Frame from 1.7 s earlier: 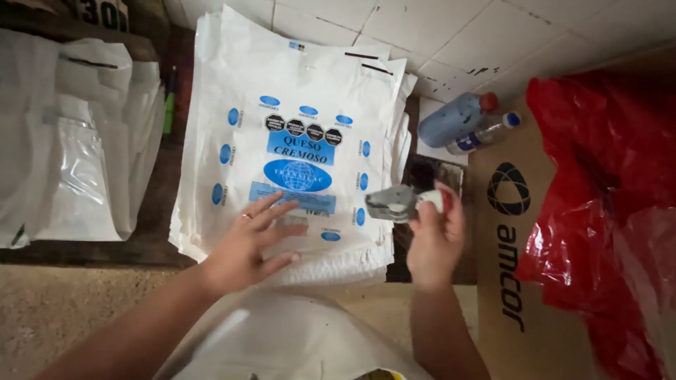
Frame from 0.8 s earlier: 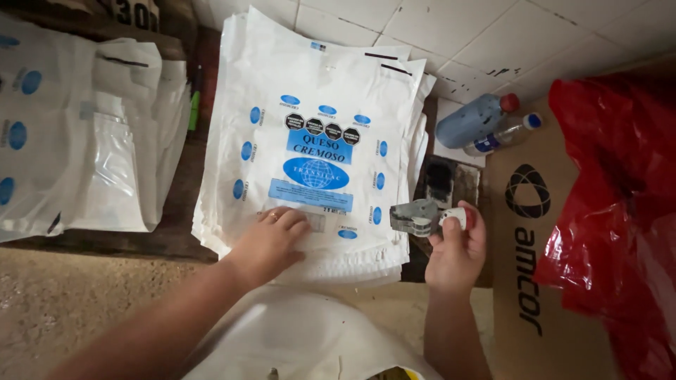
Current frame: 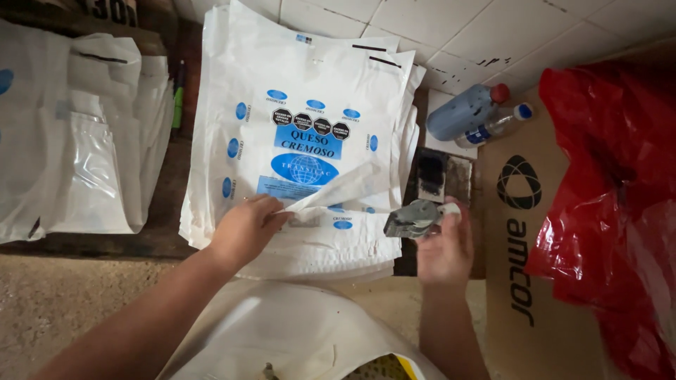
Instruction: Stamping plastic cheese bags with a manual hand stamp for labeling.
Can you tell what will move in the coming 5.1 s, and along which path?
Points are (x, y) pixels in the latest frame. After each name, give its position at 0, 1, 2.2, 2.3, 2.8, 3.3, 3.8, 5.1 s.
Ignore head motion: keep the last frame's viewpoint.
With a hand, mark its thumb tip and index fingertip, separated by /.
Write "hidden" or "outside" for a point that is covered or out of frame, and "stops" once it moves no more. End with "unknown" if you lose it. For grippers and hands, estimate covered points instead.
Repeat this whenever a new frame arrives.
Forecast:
metal hand stamp with red-topped white handle: (420, 218) (342, 205) (347, 203) (348, 198) (388, 202) (414, 220) (367, 211) (402, 219)
left hand: (284, 217)/(283, 215) (276, 225)/(297, 208) (271, 228)/(303, 205) (280, 230)/(310, 219) (288, 237)/(310, 232) (294, 224)/(297, 219) (279, 221)/(276, 212) (285, 219)/(287, 211)
right hand: (449, 215)/(450, 197) (333, 214)/(350, 189) (338, 213)/(351, 191) (340, 209)/(353, 185) (397, 204)/(414, 185) (429, 223)/(446, 204) (356, 219)/(375, 197) (407, 229)/(431, 205)

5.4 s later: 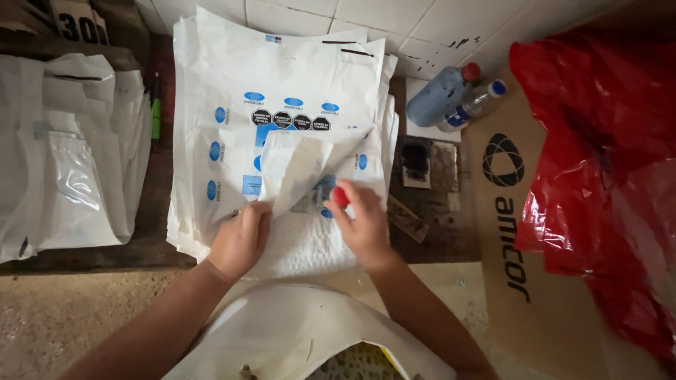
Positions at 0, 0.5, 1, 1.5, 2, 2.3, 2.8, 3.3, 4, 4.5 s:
metal hand stamp with red-topped white handle: (332, 194) (380, 181) (407, 213) (336, 183) (384, 169) (411, 212) (414, 236) (414, 243) (456, 182) (438, 137)
left hand: (264, 221)/(265, 211) (294, 236)/(297, 212) (283, 217)/(282, 212) (274, 215)/(271, 211) (276, 214)/(273, 210) (280, 220)/(282, 213) (296, 243)/(309, 236) (292, 238)/(306, 234) (281, 226)/(303, 215) (283, 215)/(281, 210)
right hand: (323, 203)/(335, 181) (392, 179)/(411, 161) (424, 215)/(442, 200) (327, 191)/(340, 170) (395, 164)/(413, 145) (425, 208)/(439, 196) (428, 232)/(441, 222) (431, 241)/(444, 232) (456, 185)/(483, 171) (437, 138)/(453, 119)

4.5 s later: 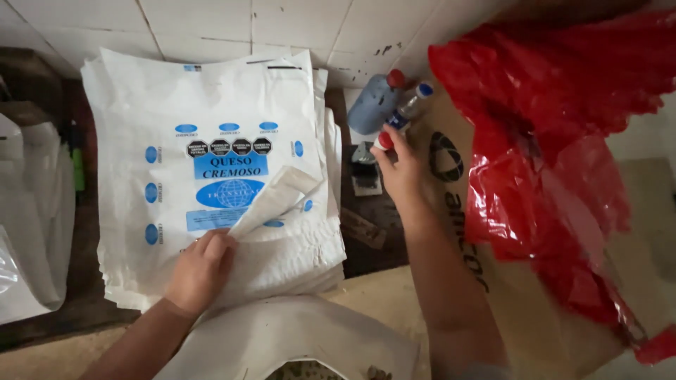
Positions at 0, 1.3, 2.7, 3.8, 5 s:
metal hand stamp with red-topped white handle: (374, 148) (370, 214) (296, 201) (323, 193) (374, 155)
left hand: (231, 250)/(228, 245) (225, 246)/(241, 231) (225, 225)/(224, 218) (247, 249)/(251, 233) (226, 217)/(227, 216)
right hand: (373, 149)/(385, 128) (361, 226)/(379, 205) (293, 212)/(303, 183) (333, 194)/(348, 164) (381, 159)/(399, 138)

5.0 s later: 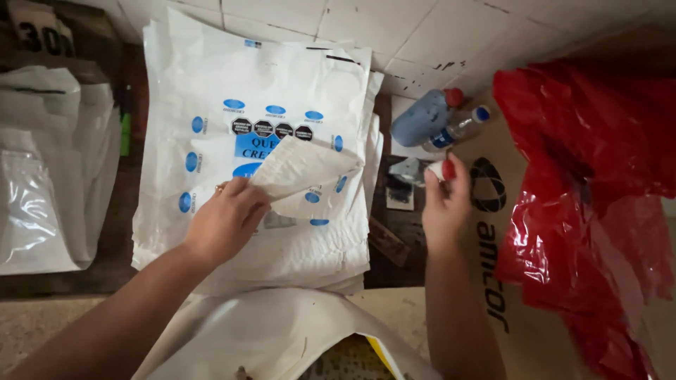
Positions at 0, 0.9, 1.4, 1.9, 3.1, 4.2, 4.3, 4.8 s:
metal hand stamp with red-topped white handle: (421, 171) (344, 189) (334, 207) (378, 194) (407, 225) (355, 201) (367, 206) (344, 235)
white Queso Cremoso plastic bag: (268, 137) (262, 137) (264, 134) (258, 95) (256, 115) stops
white Queso Cremoso plastic bag: hidden hidden hidden (275, 191) (275, 210) (283, 198) (283, 197) (283, 186)
left hand: (262, 207)/(263, 205) (259, 188)/(261, 187) (266, 199)/(268, 194) (272, 100)/(281, 84) (268, 241)/(272, 236) (270, 249)/(275, 234) (270, 245)/(274, 235) (265, 217)/(268, 214)
right hand: (428, 176)/(451, 159) (351, 191)/(372, 165) (355, 184)/(338, 169) (403, 181)/(393, 161) (434, 219)/(428, 200) (362, 205)/(383, 177) (378, 209)/(398, 185) (344, 246)/(360, 216)

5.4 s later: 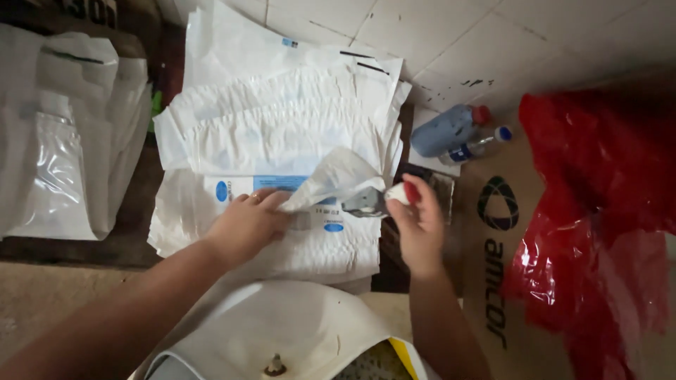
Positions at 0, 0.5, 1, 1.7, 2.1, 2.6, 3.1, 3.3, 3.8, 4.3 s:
metal hand stamp with red-topped white handle: (380, 198) (395, 232) (384, 240) (349, 200) (395, 233) (333, 209) (390, 221) (391, 234) (348, 221) (350, 198)
white Queso Cremoso plastic bag: (301, 190) (301, 189) (299, 185) (299, 184) (299, 182) (302, 187) (300, 184) (301, 185) (296, 130) (279, 139)
left hand: (281, 233)/(287, 225) (286, 230)/(291, 223) (280, 216)/(285, 214) (272, 247)/(292, 227) (281, 219)/(281, 216) (275, 251)/(285, 240) (277, 240)/(282, 231) (279, 235)/(281, 230) (244, 95)/(255, 74) (242, 242)/(255, 226)
right hand: (389, 202)/(410, 177) (407, 236)/(429, 212) (397, 250)/(418, 223) (350, 205)/(369, 181) (411, 238)/(431, 218) (326, 215)/(339, 193) (403, 225)/(423, 202) (404, 237)/(423, 215) (348, 231)/(363, 206) (356, 202)/(375, 177)

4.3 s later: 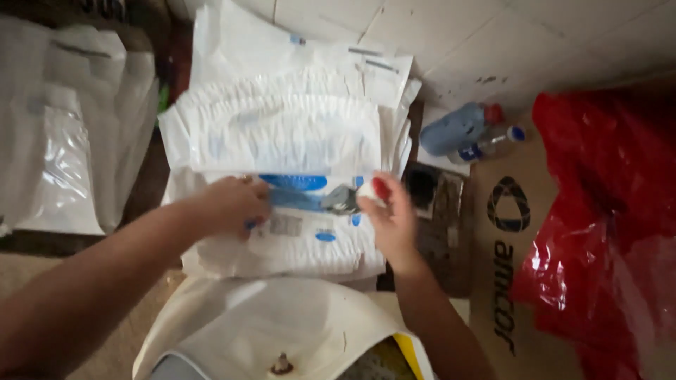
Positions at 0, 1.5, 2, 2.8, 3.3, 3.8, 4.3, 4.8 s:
metal hand stamp with red-topped white handle: (355, 196) (447, 179) (437, 171) (355, 229) (302, 225) (389, 219) (454, 235) (332, 240)
white Queso Cremoso plastic bag: (287, 203) (285, 204) (283, 141) (279, 140) (279, 140) (279, 140) (279, 140) hidden
white Queso Cremoso plastic bag: hidden hidden (273, 213) (273, 213) (273, 213) (273, 213) (273, 218) (285, 147)
left hand: (245, 238)/(258, 222) (263, 213)/(264, 211) (222, 134)/(215, 117) (264, 263)/(279, 234) (264, 274)/(272, 238) (262, 270)/(273, 241) (263, 258)/(266, 252) (257, 110)/(252, 79)
right hand: (361, 201)/(381, 175) (449, 183)/(472, 164) (441, 176)/(455, 157) (363, 234)/(389, 206) (295, 235)/(308, 211) (401, 218)/(427, 198) (464, 245)/(498, 234) (334, 250)/(350, 225)

